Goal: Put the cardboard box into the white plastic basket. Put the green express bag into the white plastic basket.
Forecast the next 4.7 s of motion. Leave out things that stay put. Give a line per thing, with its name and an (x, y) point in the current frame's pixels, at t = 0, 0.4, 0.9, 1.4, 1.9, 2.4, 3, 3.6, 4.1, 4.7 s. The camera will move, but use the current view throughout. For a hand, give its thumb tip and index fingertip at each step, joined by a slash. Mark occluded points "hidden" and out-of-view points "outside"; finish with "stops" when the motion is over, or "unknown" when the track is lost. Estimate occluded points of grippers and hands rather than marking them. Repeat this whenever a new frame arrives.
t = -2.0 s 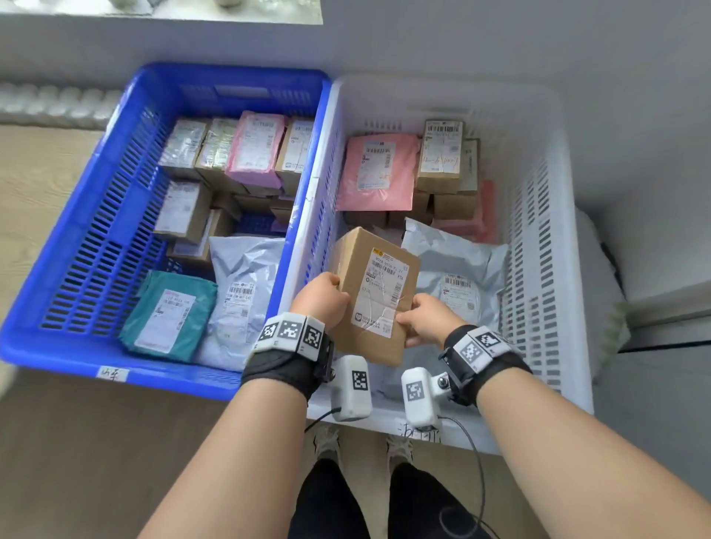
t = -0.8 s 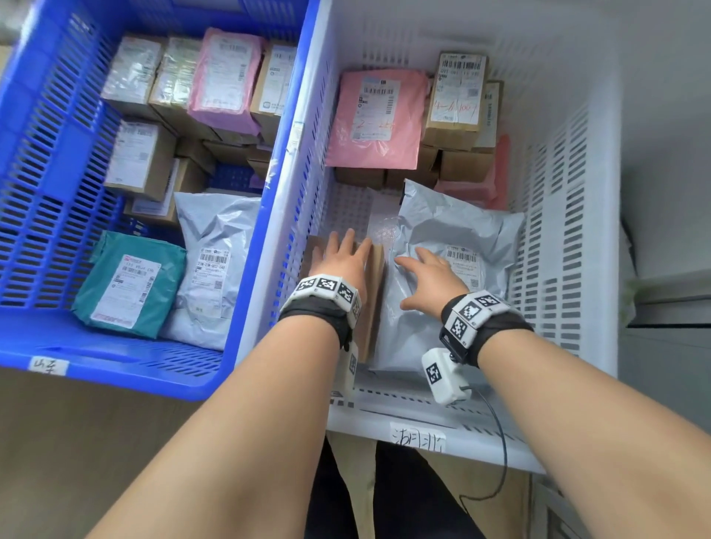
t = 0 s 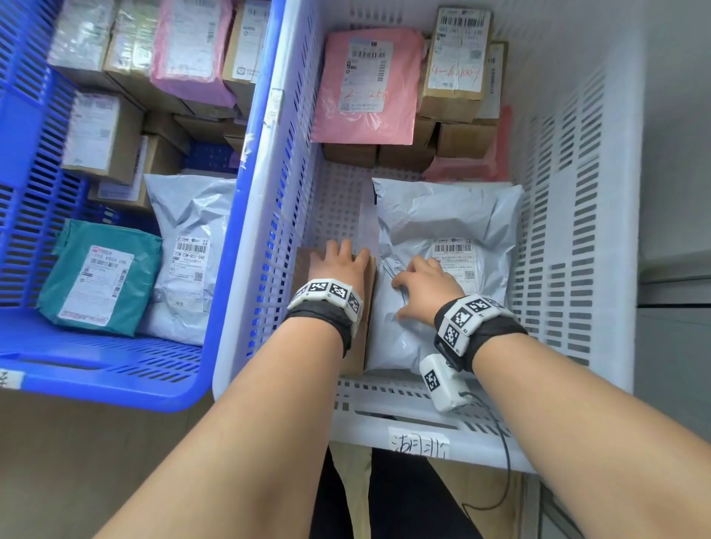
left hand: (354, 306)/(361, 251) (354, 310)/(361, 253) (354, 312)/(361, 255) (332, 279)/(341, 258) (335, 285)/(343, 247) (348, 300)/(347, 245) (354, 309)/(348, 246) (327, 231)/(334, 175) (30, 245)/outside outside
right hand: (386, 316)/(394, 287) (407, 318)/(394, 288) (391, 302)/(391, 287) (363, 301)/(376, 306) (360, 300)/(373, 301) (406, 308)/(408, 245) (407, 305)/(412, 246) (412, 244)/(416, 202) (171, 233)/(170, 162) outside

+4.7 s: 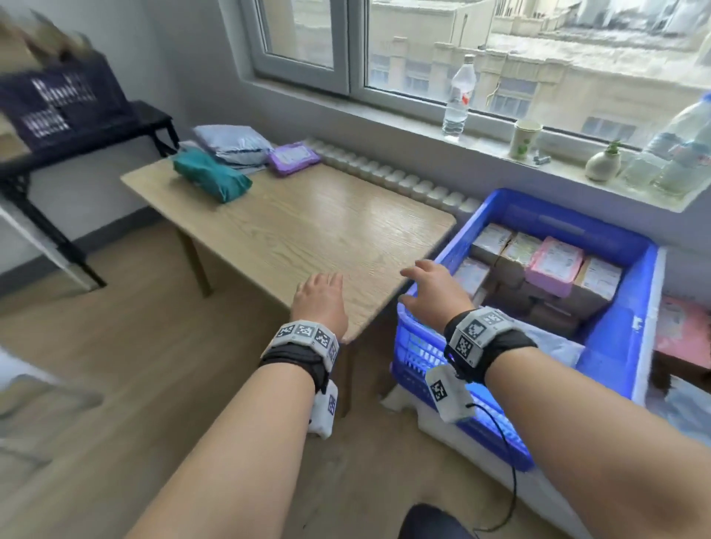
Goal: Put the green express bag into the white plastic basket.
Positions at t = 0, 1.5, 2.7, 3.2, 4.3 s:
long green express bag: (211, 176) (211, 176) (213, 183) (230, 184) (246, 200)
left hand: (340, 301)/(339, 267) (158, 183)/(166, 171) (191, 170)/(195, 170) (220, 155)/(221, 158) (241, 190)/(246, 190)
right hand: (403, 297)/(402, 270) (195, 183)/(202, 175) (219, 184)/(219, 183) (242, 162)/(254, 164) (263, 182)/(279, 179)

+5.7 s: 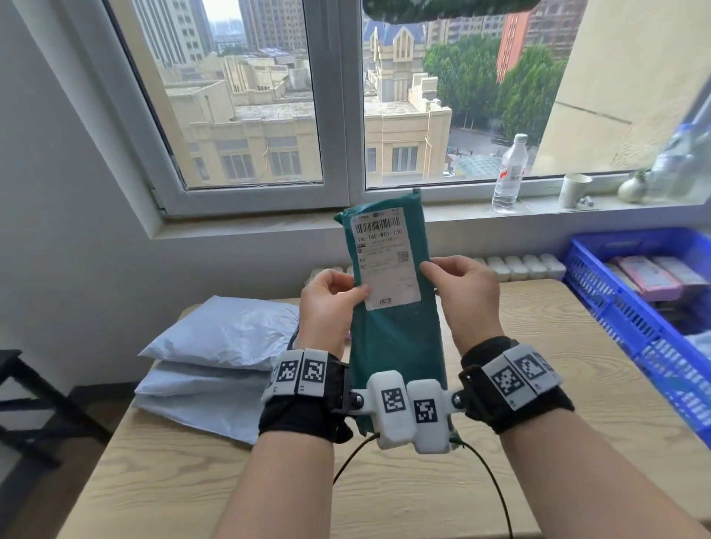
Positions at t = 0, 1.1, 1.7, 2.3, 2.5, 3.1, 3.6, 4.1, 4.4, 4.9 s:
long green express bag: (393, 306) (407, 263) (424, 276) (447, 306) (485, 327) (710, 370) outside outside outside outside
left hand: (367, 288)/(357, 289) (357, 217)/(359, 219) (376, 242)/(373, 244) (410, 292)/(405, 298) (438, 293)/(434, 305) (645, 321)/(642, 332) outside outside outside outside
right hand: (424, 264)/(425, 264) (460, 222)/(450, 227) (476, 224)/(466, 228) (505, 283)/(494, 285) (555, 311)/(547, 314) outside outside outside outside outside

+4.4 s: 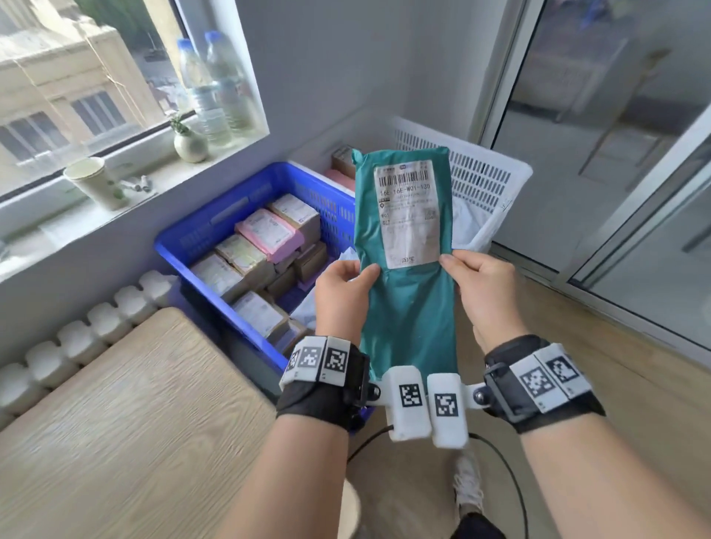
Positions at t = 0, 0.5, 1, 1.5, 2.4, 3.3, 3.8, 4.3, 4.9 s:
long green express bag: (407, 264) (498, 176) (469, 130) (424, 150) (451, 173) (444, 194) (441, 198) (443, 195) (442, 202)
left hand: (375, 267)/(371, 276) (469, 187)/(463, 195) (442, 140)/(443, 145) (405, 157)/(407, 160) (449, 188)/(441, 185) (443, 205)/(429, 185) (443, 214)/(429, 191) (447, 234)/(420, 211) (446, 236)/(422, 214)
right hand: (443, 256)/(440, 255) (519, 173)/(514, 166) (487, 133)/(478, 124) (440, 149)/(432, 143) (460, 174)/(447, 161) (465, 199)/(446, 189) (463, 205)/(440, 190) (460, 200)/(431, 186) (467, 210)/(432, 198)

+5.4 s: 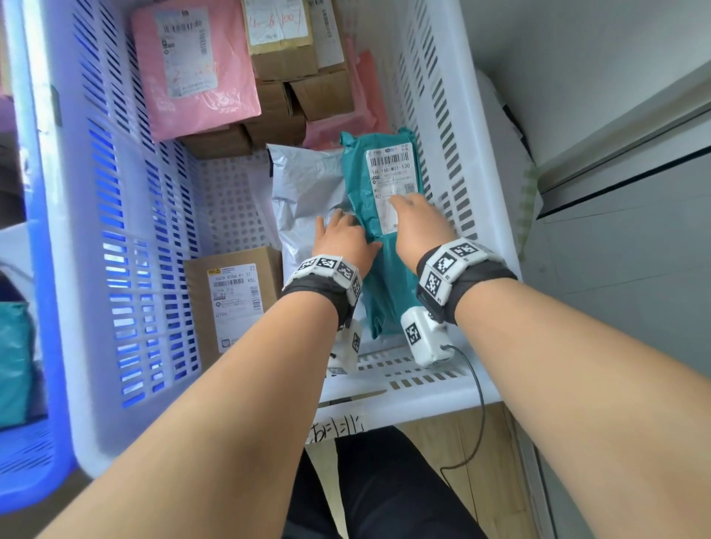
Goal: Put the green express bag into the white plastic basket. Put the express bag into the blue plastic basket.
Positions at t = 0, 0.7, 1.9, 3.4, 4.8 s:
long green express bag: (387, 231) (369, 232) (369, 232) hidden hidden
left hand: (379, 240)/(362, 233) (347, 239)/(346, 206) unknown
right hand: (413, 227)/(396, 211) (413, 230)/(399, 206) outside unknown

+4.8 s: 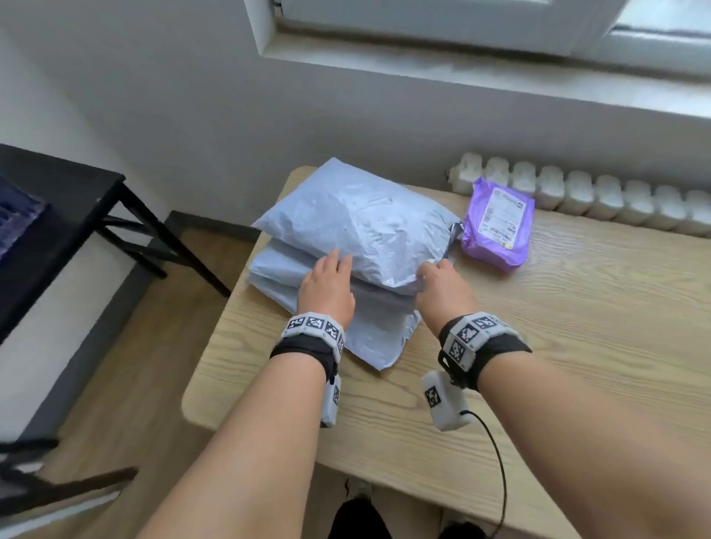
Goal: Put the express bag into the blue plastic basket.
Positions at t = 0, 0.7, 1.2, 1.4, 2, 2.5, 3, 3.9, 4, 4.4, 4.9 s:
plump grey express bag: (361, 224) (367, 206) (492, 181) (643, 218) (625, 412) (577, 403) (573, 403) (602, 422) (616, 406) outside outside
left hand: (347, 287)/(347, 250) (365, 210)/(371, 223) (517, 173)/(543, 168) (686, 148)/(672, 151) (632, 357)/(615, 358) (598, 409)/(569, 373) (575, 375)/(550, 387) (579, 402)/(589, 420) (599, 393)/(609, 412) outside unknown
right hand: (425, 290)/(421, 282) (461, 219)/(451, 214) outside outside outside (661, 427)/(691, 399) (664, 413)/(692, 407) outside outside outside unknown

